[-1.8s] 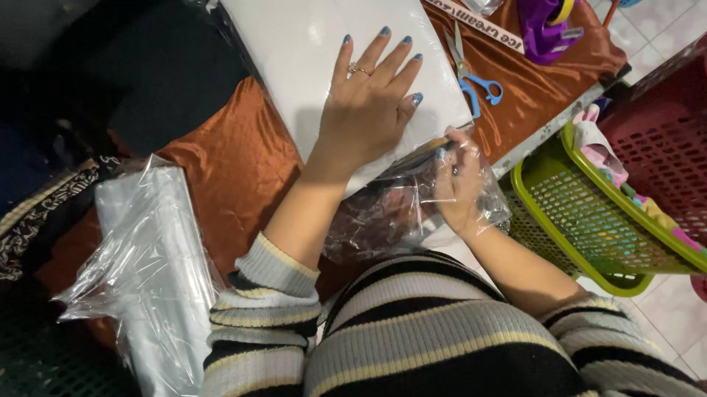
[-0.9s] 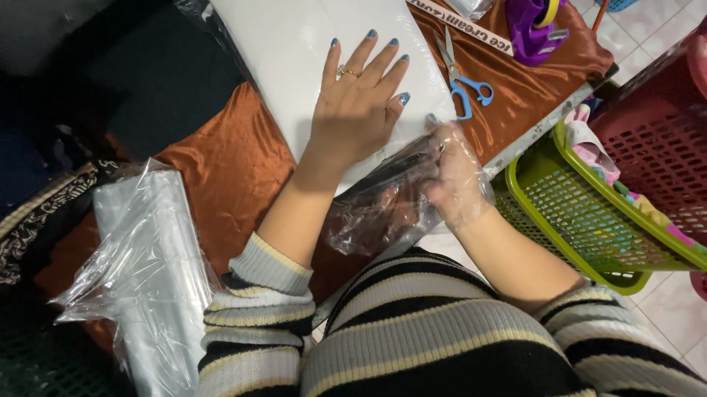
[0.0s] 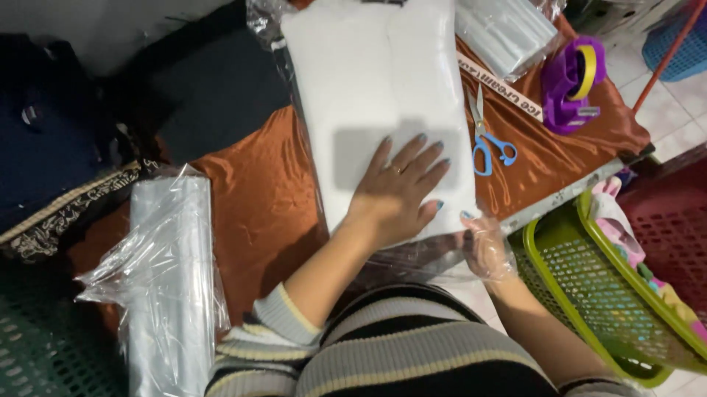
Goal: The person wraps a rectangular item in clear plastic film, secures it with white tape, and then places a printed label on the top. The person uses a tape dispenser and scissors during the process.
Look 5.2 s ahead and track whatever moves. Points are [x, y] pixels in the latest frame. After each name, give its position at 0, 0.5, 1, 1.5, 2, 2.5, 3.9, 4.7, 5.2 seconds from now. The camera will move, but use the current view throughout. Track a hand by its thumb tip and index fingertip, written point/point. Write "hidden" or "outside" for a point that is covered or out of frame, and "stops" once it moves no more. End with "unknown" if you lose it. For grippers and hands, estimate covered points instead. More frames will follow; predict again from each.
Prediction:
stack of folded clothes in clear plastic bag: [381, 119] [401, 118] [396, 96] [378, 94] [402, 154] [402, 154] [416, 188] [428, 185] [423, 177]
clear spray bottle: hidden [463, 61] [455, 61] [448, 34] [587, 215] [581, 380] [486, 269] [472, 255] [508, 234]
left hand: [435, 207]/[444, 164] [416, 188]/[425, 149] [422, 190]/[434, 148] [427, 201]/[434, 158] [489, 272]/[492, 201] [506, 394]/[505, 331] [414, 304]/[423, 291] [414, 302]/[424, 291] [415, 308]/[421, 295]
right hand: [464, 216]/[461, 204] [459, 308]/[447, 293] [453, 77]/[457, 64] [435, 60]/[455, 50] [552, 254]/[557, 213] [563, 391]/[587, 316] [451, 266]/[461, 245] [438, 260]/[459, 235] [473, 214]/[496, 197]

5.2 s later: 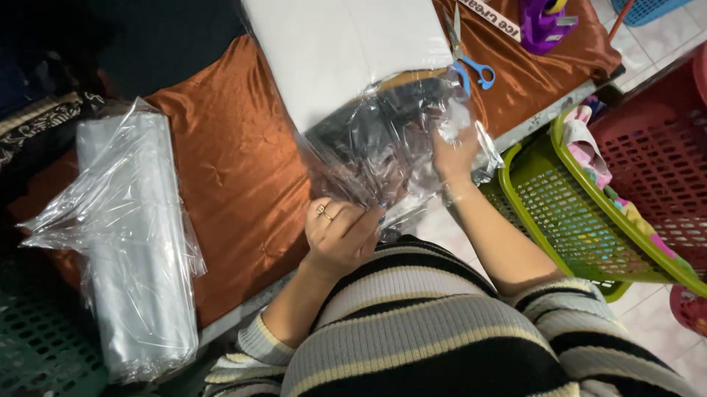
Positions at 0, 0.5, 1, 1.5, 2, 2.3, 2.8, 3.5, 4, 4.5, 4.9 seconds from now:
stack of folded clothes in clear plastic bag: [353, 64] [327, 43] [322, 58] [341, 59] [346, 70] [346, 68] [332, 24] outside [334, 4] [328, 42] [328, 68]
clear spray bottle: [466, 141] [507, 207] [476, 36] stops
long white strip with printed text: [486, 13] [486, 13] [486, 13] [486, 13] [486, 13] [486, 13] [486, 13] outside outside [336, 113] [304, 145]
left hand: [375, 222]/[379, 208] [292, 209]/[286, 193] [276, 225]/[269, 210] [244, 197]/[246, 178] [309, 190]/[274, 168] [361, 179]/[369, 165] [345, 168]/[349, 159] [347, 171]/[350, 161] [346, 170]/[349, 160] [353, 168]/[353, 159] [345, 161]/[345, 159]
right hand: [433, 127]/[455, 106] [494, 180]/[503, 180] [472, 131]/[488, 55] [511, 114]/[506, 109] [495, 110]/[493, 112] [508, 114]/[502, 113] [492, 113]/[487, 103] [482, 5]/outside outside [517, 149]/[517, 132] [437, 146]/[426, 123]

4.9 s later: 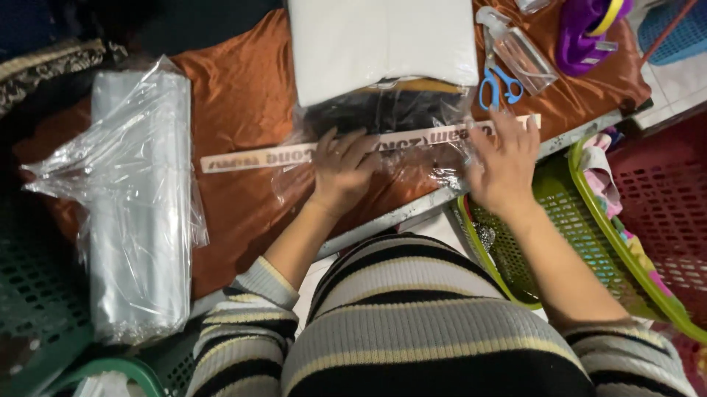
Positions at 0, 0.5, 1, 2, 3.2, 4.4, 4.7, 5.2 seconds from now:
stack of folded clothes in clear plastic bag: [383, 55] [386, 63] [394, 64] [398, 66] [390, 61] [395, 74] [392, 74] [392, 67]
left hand: [374, 160]/[374, 158] [371, 159]/[376, 153] [328, 171]/[327, 163] [337, 163]/[334, 147] [316, 160]/[321, 150] [270, 164]/[281, 154] [272, 145]/[272, 97] [370, 127]/[397, 91]
right hand: [473, 159]/[468, 132] [473, 150]/[467, 139] [478, 141]/[473, 134] [478, 136]/[479, 135] [462, 130]/[473, 128] [476, 132]/[484, 129] [475, 133]/[481, 125] [484, 135]/[495, 133]

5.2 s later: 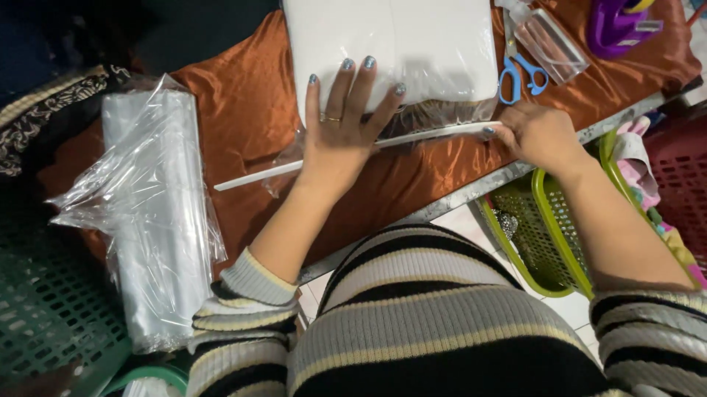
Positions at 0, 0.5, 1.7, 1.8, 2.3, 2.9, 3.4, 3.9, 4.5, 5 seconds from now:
stack of folded clothes in clear plastic bag: [392, 61] [378, 7] [378, 8] [379, 12] [374, 24] [375, 63] [367, 79] [370, 40] [378, 11] [383, 39]
long white strip with printed text: [381, 143] [387, 136] [392, 134] [394, 131] [388, 134] [370, 136] [368, 140] [369, 133] [387, 118] [383, 125]
purple tape dispenser with yellow roll: [621, 24] outside [572, 17] stops
left hand: [369, 125]/[395, 88] [368, 129]/[386, 91] [368, 135]/[386, 91] [367, 134]/[386, 88] [368, 135]/[381, 92] [350, 116]/[375, 79] [352, 118]/[362, 88] [349, 111]/[373, 80] [370, 123]/[383, 70] [366, 119]/[379, 77]
right hand: [493, 128]/[504, 125] [625, 33]/[648, 26] [612, 30]/[613, 20] [647, 55]/[646, 40] [602, 83]/[601, 87] [384, 137]/[377, 147] [390, 134]/[388, 157] [616, 43]/[626, 38] [626, 88]/[630, 65] [621, 73]/[617, 100]

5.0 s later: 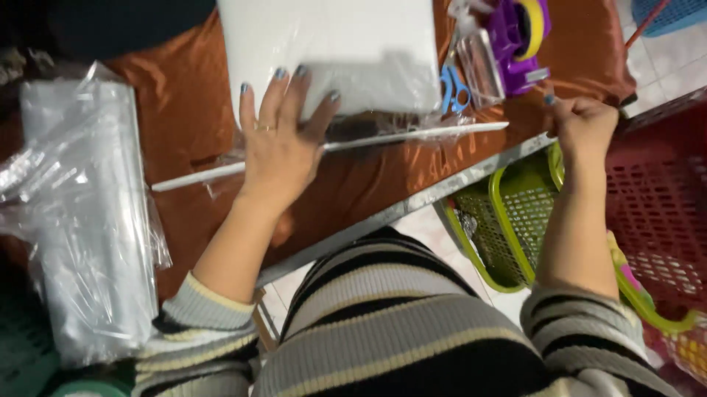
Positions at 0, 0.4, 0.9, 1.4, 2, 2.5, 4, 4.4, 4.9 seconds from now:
stack of folded clothes in clear plastic bag: [329, 61] [320, 67] [318, 67] [322, 46] [325, 43] [313, 70] [325, 78] [344, 66] [347, 56]
long white strip with printed text: [331, 146] [321, 144] [320, 145] [323, 143] [327, 142] [316, 161] [333, 156] [377, 138] [495, 129]
left hand: [315, 138]/[325, 99] [299, 128]/[323, 99] [297, 129]/[320, 100] [309, 128]/[327, 95] [318, 143]/[330, 96] [310, 157]/[319, 115] [246, 169]/[241, 168] [224, 174]/[231, 163] [220, 171]/[219, 167]
right hand: [552, 98]/[549, 122] [413, 130]/[407, 133] [410, 131]/[407, 148] [552, 97]/[554, 109] [565, 92]/[570, 78] [532, 91]/[550, 92] [294, 156]/[296, 178] [496, 126]/[499, 111] [614, 116]/[613, 118]

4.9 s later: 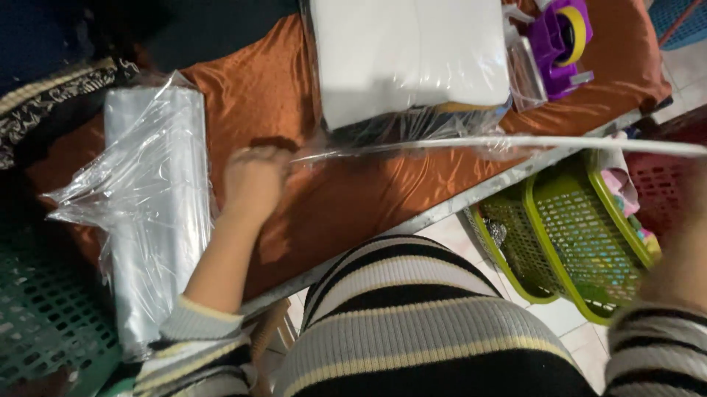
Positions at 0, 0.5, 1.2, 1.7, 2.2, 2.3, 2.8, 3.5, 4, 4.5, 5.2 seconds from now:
stack of folded clothes in clear plastic bag: [409, 64] [389, 40] [401, 33] [399, 51] [410, 74] [410, 85] [396, 78] [392, 74] [385, 82] [389, 85] [389, 87]
long white strip with printed text: [541, 142] [519, 85] outside outside [562, 29] [509, 48] [286, 153] [303, 166] [311, 181] [358, 178] [360, 177]
left hand: [285, 165]/[283, 162] [309, 167]/[300, 152] [288, 84]/[314, 102] [298, 114]/[300, 100] [318, 143]/[318, 108] [333, 171]/[328, 119] [427, 183]/[434, 172] [433, 149]/[429, 145] [412, 188]/[422, 170] [406, 191]/[420, 163] [386, 189]/[395, 164]

